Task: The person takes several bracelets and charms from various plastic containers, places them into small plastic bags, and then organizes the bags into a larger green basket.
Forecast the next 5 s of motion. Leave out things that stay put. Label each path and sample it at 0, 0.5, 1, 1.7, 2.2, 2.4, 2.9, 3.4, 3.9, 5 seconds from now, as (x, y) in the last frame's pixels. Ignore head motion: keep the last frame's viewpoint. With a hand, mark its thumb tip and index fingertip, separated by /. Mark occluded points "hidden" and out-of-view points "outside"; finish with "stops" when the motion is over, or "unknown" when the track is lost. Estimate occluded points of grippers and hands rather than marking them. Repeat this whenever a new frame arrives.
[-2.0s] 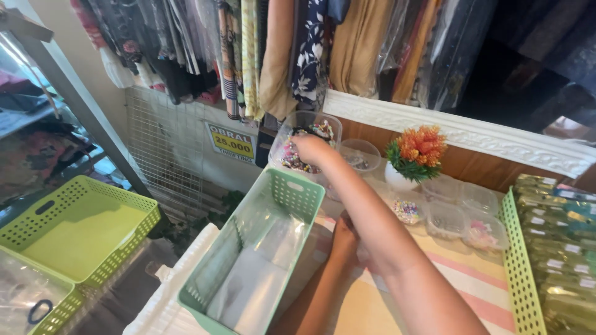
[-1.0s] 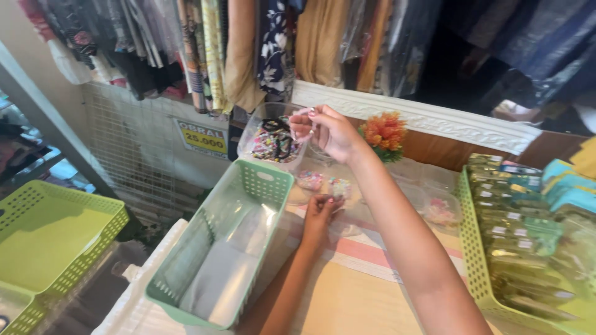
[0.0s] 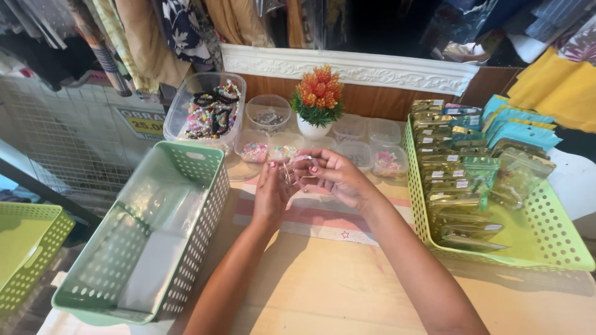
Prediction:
pink bracelet: (304, 166) (303, 163) (300, 176) (302, 181) (322, 181) (343, 164) (338, 165) (326, 173) (331, 185) (311, 185)
small clear plastic bag: (291, 183) (285, 172) (287, 169) (290, 174) (306, 191) (317, 195) (326, 195) (328, 194) (330, 200) (312, 191)
left hand: (275, 164)/(286, 159) (290, 170)/(285, 157) (288, 169)/(283, 159) (298, 177)/(289, 164) (289, 171)/(301, 170) (310, 186)/(314, 185) (318, 193)/(320, 188) (319, 193)/(320, 186) (317, 190)/(325, 187) (308, 184)/(303, 169)
right hand: (312, 169)/(301, 154) (320, 160)/(318, 151) (313, 181)/(308, 161) (312, 180)/(311, 169) (325, 170)/(323, 164) (347, 156)/(344, 150) (349, 154)/(345, 146) (337, 167)/(335, 157) (335, 172)/(332, 166) (319, 186)/(316, 168)

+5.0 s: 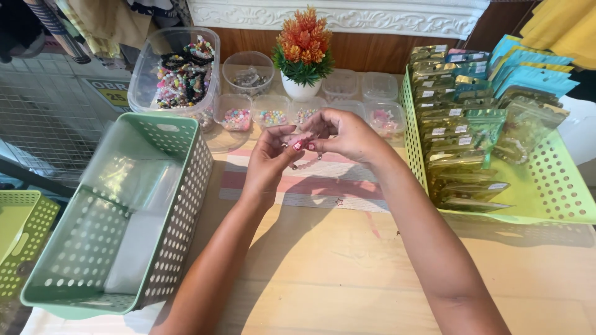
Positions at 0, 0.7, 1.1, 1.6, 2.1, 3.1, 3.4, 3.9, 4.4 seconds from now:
pink bracelet: (302, 147) (295, 133) (399, 100) (508, 148) (484, 153) hidden hidden hidden hidden
small clear plastic bag: (304, 154) (293, 139) (391, 111) (506, 151) (482, 156) hidden hidden hidden hidden
left hand: (299, 145)/(293, 129) (284, 135)/(280, 122) (294, 142)/(298, 128) (307, 160)/(312, 148) (304, 160)/(308, 149) (334, 129)/(335, 121) (343, 145)/(341, 130) (343, 134)/(345, 127) (337, 132)/(340, 126)
right hand: (311, 147)/(307, 127) (307, 130)/(304, 122) (421, 99)/(421, 87) (526, 146)/(530, 134) (495, 156)/(504, 145) (390, 122)/(392, 110) (204, 172)/(195, 156) (195, 214)/(193, 192) (175, 197)/(169, 190)

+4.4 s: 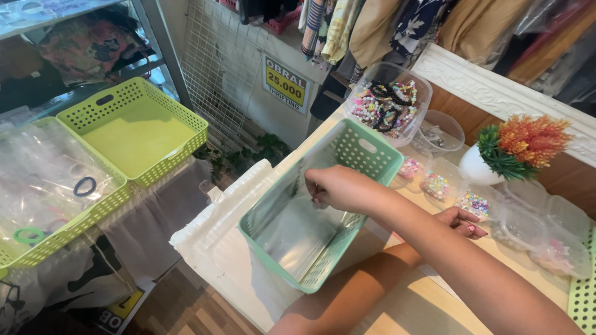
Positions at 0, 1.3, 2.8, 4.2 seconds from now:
small clear plastic bag: (315, 212) (458, 200) hidden hidden
left hand: (473, 226)/(476, 221) (450, 191)/(450, 168) (498, 225)/(499, 209) (459, 210)/(453, 195)
right hand: (318, 201)/(317, 193) (481, 205)/(506, 179) (487, 229)/(488, 217) (381, 109)/(377, 107)

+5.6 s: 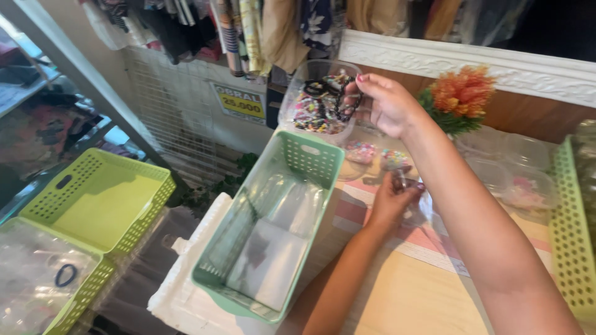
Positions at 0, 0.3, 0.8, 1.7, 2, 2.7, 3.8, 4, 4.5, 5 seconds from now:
small clear plastic bag: (415, 201) (400, 195) (381, 197) (399, 192) (396, 193) (402, 203) (429, 199) (434, 202) (432, 203) (432, 211)
black beaded bracelet: (350, 100) (396, 146) (408, 176) (416, 163) (416, 161) (400, 196) (472, 169) (466, 176) (471, 177) (445, 196)
left hand: (417, 189)/(409, 170) (393, 179)/(383, 167) (383, 168)/(378, 157) (399, 178)/(395, 170) (402, 180)/(399, 175) (405, 185)/(395, 183) (421, 197)/(403, 150) (426, 200)/(412, 156) (424, 198)/(410, 154) (431, 209)/(432, 183)
right hand: (361, 78)/(354, 88) (414, 127)/(399, 133) (421, 178)/(406, 159) (423, 174)/(418, 155) (422, 179)/(416, 150) (407, 193)/(409, 179) (499, 154)/(498, 150) (484, 160)/(486, 155) (479, 168)/(484, 161) (453, 189)/(454, 181)

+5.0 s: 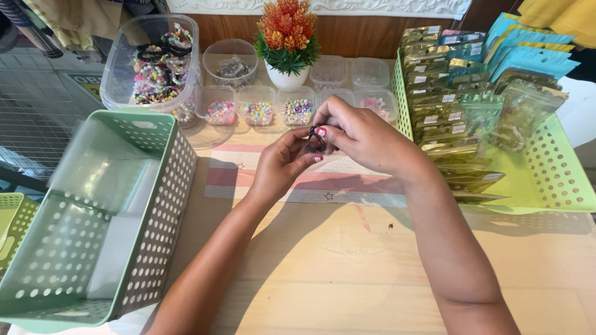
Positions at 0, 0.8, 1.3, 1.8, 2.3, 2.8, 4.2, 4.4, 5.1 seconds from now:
small clear plastic bag: (319, 156) (315, 165) (292, 130) (292, 134) (289, 134) (287, 132) hidden hidden hidden
black beaded bracelet: (317, 140) (316, 171) (291, 142) (292, 144) (290, 140) (286, 137) (499, 162) hidden hidden
left hand: (317, 155)/(314, 128) (306, 144)/(318, 132) (265, 119)/(271, 105) (288, 134)/(282, 120) (282, 128)/(276, 116) (256, 122)/(261, 112) (356, 183)/(359, 183) (360, 163)/(361, 160) (330, 165)/(333, 159)
right hand: (321, 130)/(322, 122) (316, 138)/(318, 124) (301, 144)/(300, 91) (301, 141)/(298, 117) (301, 128)/(300, 117) (301, 128)/(301, 115) (541, 118)/(564, 102) (457, 210)/(453, 198) (179, 316)/outside

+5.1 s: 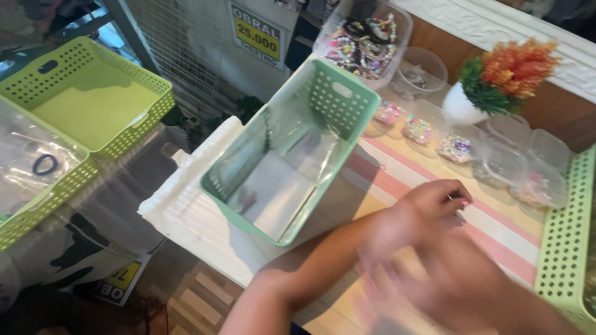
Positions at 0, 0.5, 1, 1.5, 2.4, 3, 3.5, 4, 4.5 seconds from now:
small clear plastic bag: hidden hidden (309, 156) (355, 74) (421, 177) (412, 163) (412, 170) (411, 176) (411, 183)
left hand: (463, 205)/(468, 202) (447, 200)/(450, 199) (444, 202)/(444, 203) (448, 188)/(450, 191) (410, 138)/(417, 139) (410, 150)/(405, 136) (412, 158)/(410, 141) (422, 158)/(420, 138) (417, 161)/(414, 148)
right hand: (396, 280)/(376, 282) (313, 172)/(316, 142) (295, 144)/(302, 134) (378, 99)/(366, 87) (447, 161)/(431, 148) (437, 133)/(437, 126) (352, 71)/(355, 65) (355, 84)/(356, 73) (366, 35)/(373, 27)

